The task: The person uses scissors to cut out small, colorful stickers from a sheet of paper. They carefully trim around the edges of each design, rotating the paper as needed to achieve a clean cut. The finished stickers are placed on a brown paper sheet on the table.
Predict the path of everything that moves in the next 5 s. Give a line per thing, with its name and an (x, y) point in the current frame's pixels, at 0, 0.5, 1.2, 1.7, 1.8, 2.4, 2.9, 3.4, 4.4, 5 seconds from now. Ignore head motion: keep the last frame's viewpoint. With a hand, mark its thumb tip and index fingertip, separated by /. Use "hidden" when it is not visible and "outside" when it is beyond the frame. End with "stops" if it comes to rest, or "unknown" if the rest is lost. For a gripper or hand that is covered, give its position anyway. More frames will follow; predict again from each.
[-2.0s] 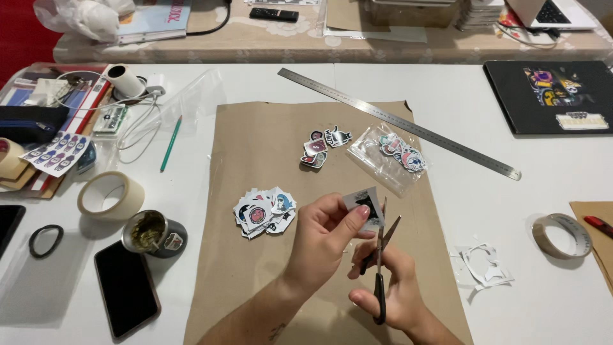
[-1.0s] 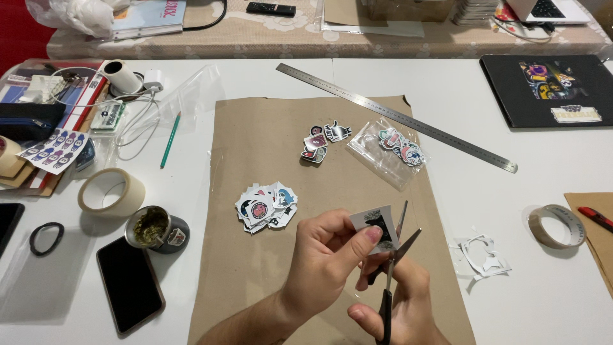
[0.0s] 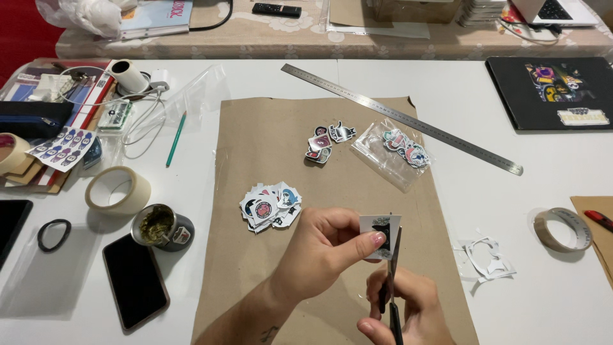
black-handled scissors: (392, 278) (391, 279) (399, 279) (401, 282) (403, 281) (389, 250) (374, 224) (377, 225) (377, 224) (374, 214)
black cat sticker: (380, 237) (380, 237) (390, 248) (393, 250) (394, 253) (373, 228) (356, 202) (358, 205) (337, 184) (337, 182)
left hand: (382, 238)/(380, 244) (381, 238)/(377, 248) (393, 248)/(380, 261) (395, 250)/(377, 265) (400, 257)/(388, 269) (377, 228)/(371, 241) (358, 204)/(352, 214) (362, 208)/(352, 218) (337, 188)/(338, 189) (341, 181)/(338, 190)
right hand: (358, 320)/(377, 306) (359, 313)/(376, 308) (370, 309)/(379, 301) (372, 305)/(383, 301) (374, 305)/(385, 297) (367, 272)/(371, 266) (352, 242)/(349, 227) (356, 245)/(349, 227) (358, 253)/(365, 244) (361, 263)/(362, 247)

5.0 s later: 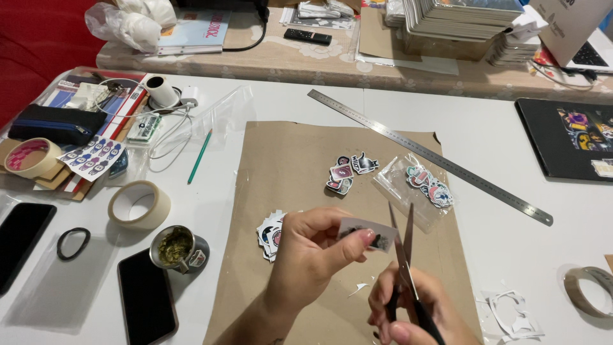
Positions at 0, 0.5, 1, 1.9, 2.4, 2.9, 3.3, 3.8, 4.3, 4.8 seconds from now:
black-handled scissors: (403, 270) (394, 272) (395, 273) (394, 276) (416, 272) (406, 271) (402, 272) (397, 275) (391, 276) (391, 275)
black cat sticker: (368, 235) (373, 243) (375, 242) (372, 246) (399, 239) (388, 239) (381, 236) stops
left hand: (372, 235)/(368, 243) (380, 240)/(371, 251) (380, 239)/(375, 248) (379, 244)/(380, 243) (406, 255)/(395, 270) (394, 249)/(384, 269) (386, 245)/(379, 254) (380, 240)/(378, 241) (378, 241)/(378, 239) (380, 242)/(376, 248)
right hand: (389, 327)/(387, 303) (360, 310)/(366, 295) (360, 309)/(369, 298) (367, 312)/(381, 305) (379, 297)/(391, 299) (374, 298)/(385, 298) (373, 307)/(388, 301) (369, 309)/(386, 308) (366, 310)/(384, 309) (365, 309)/(381, 305)

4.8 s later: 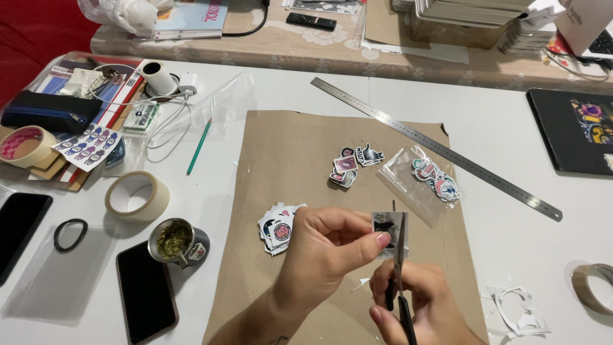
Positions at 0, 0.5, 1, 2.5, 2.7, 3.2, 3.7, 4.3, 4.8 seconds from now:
black cat sticker: (388, 234) (392, 238) (396, 238) (392, 231) (390, 231) (388, 239) (389, 241) (388, 241) (376, 237)
left hand: (388, 238)/(385, 244) (395, 242)/(385, 258) (400, 243)/(387, 267) (385, 235)/(387, 230) (383, 232)/(384, 229) (387, 235)/(390, 235) (388, 239)/(391, 240) (388, 240)/(385, 242) (384, 235)/(382, 236)
right hand: (371, 307)/(387, 302) (370, 304)/(385, 297) (369, 297)/(382, 290) (372, 297)/(391, 294) (371, 298)/(389, 295) (373, 300)/(387, 295) (375, 298)/(387, 292) (376, 298)/(392, 294) (376, 301)/(392, 297)

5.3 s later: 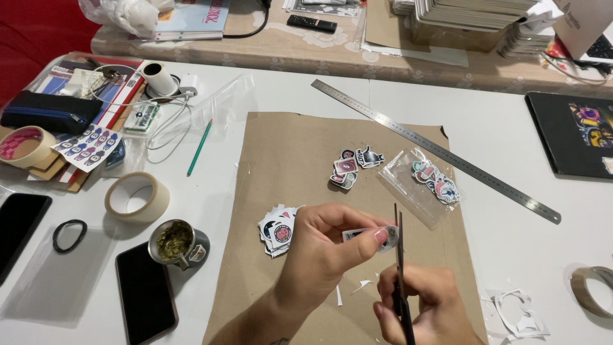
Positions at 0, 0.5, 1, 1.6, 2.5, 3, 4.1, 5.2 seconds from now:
black-handled scissors: (400, 272) (401, 273) (402, 272) (401, 271) (404, 275) (417, 294) (413, 302) outside
black cat sticker: (373, 239) (374, 246) (374, 245) (372, 243) (368, 234) (379, 246) (340, 181) (340, 181)
left hand: (387, 234)/(383, 235) (387, 240)/(388, 239) (386, 241)/(384, 240) (385, 239)/(383, 240) (385, 235)/(387, 233) (397, 251)/(402, 247) (358, 341)/(340, 249) (608, 341)/(553, 272)
right hand: (376, 304)/(391, 303) (378, 307)/(391, 304) (376, 306)/(391, 303) (378, 303)/(395, 303) (387, 314)/(399, 312) (399, 333)/(413, 334) (413, 333)/(391, 313) outside

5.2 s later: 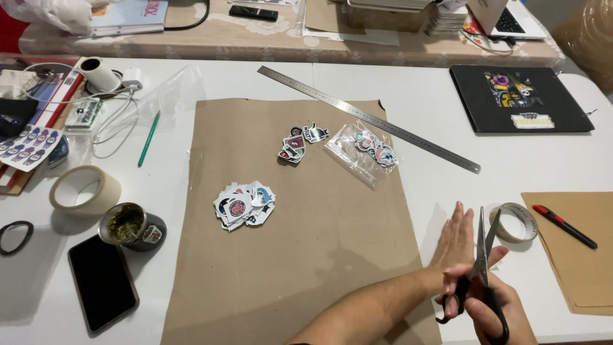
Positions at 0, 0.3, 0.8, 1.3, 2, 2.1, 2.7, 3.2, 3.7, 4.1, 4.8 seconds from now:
black-handled scissors: (482, 268) (425, 258) (330, 267) (356, 286) (347, 271) (345, 268) (362, 192) (353, 190) (358, 187) (284, 213) (284, 212)
round pink and black logo sticker: (237, 208) (237, 208) (237, 208) (237, 210) (232, 206) (238, 208) (316, 205) (316, 197) (311, 193) (264, 183) (264, 181)
left hand: (505, 251)/(470, 209) (405, 198)/(439, 217) (319, 234)/(320, 240) (246, 214)/(243, 205) (224, 209)/(223, 211) (240, 210)/(236, 212) (310, 201)/(299, 167) (306, 189)/(306, 187) (302, 182)/(303, 195) (260, 172)/(267, 178) (258, 168)/(269, 176)
right hand: (471, 303)/(449, 273) (446, 299)/(408, 287) (350, 288)/(328, 295) (352, 314)/(336, 297) (334, 314)/(328, 284) (328, 305)/(326, 281) (322, 219)/(341, 207) (306, 210)/(326, 207) (311, 209)/(334, 200) (255, 257)/(273, 239) (254, 254)/(267, 232)

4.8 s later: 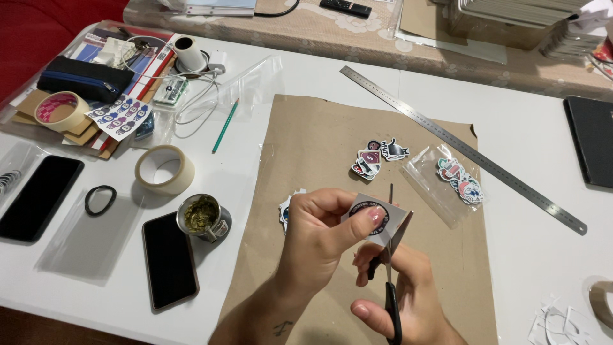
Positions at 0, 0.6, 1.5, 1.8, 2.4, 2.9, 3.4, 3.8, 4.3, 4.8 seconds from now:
black-handled scissors: (388, 257) (388, 256) (398, 258) (401, 262) (409, 271) (422, 268) (422, 270) (424, 279) (429, 284) (433, 296)
round pink and black logo sticker: (373, 218) (372, 221) (382, 232) (383, 234) (389, 240) (410, 242) (408, 241) (407, 246) (411, 255) (411, 261)
left hand: (381, 210)/(387, 218) (382, 214)/(387, 216) (395, 227)/(396, 235) (398, 231)/(397, 239) (401, 242)/(405, 232) (420, 240)/(429, 238) (418, 239)/(419, 251) (413, 246)/(419, 232) (419, 253)/(422, 248) (419, 262)/(417, 258)
right hand: (355, 303)/(359, 270) (354, 294)/(361, 271) (368, 293)/(375, 281) (370, 294)/(378, 282) (381, 300)/(382, 287) (389, 296)/(395, 290) (389, 298)/(393, 283) (392, 307)/(394, 294) (398, 313)/(400, 296) (408, 320)/(408, 306)

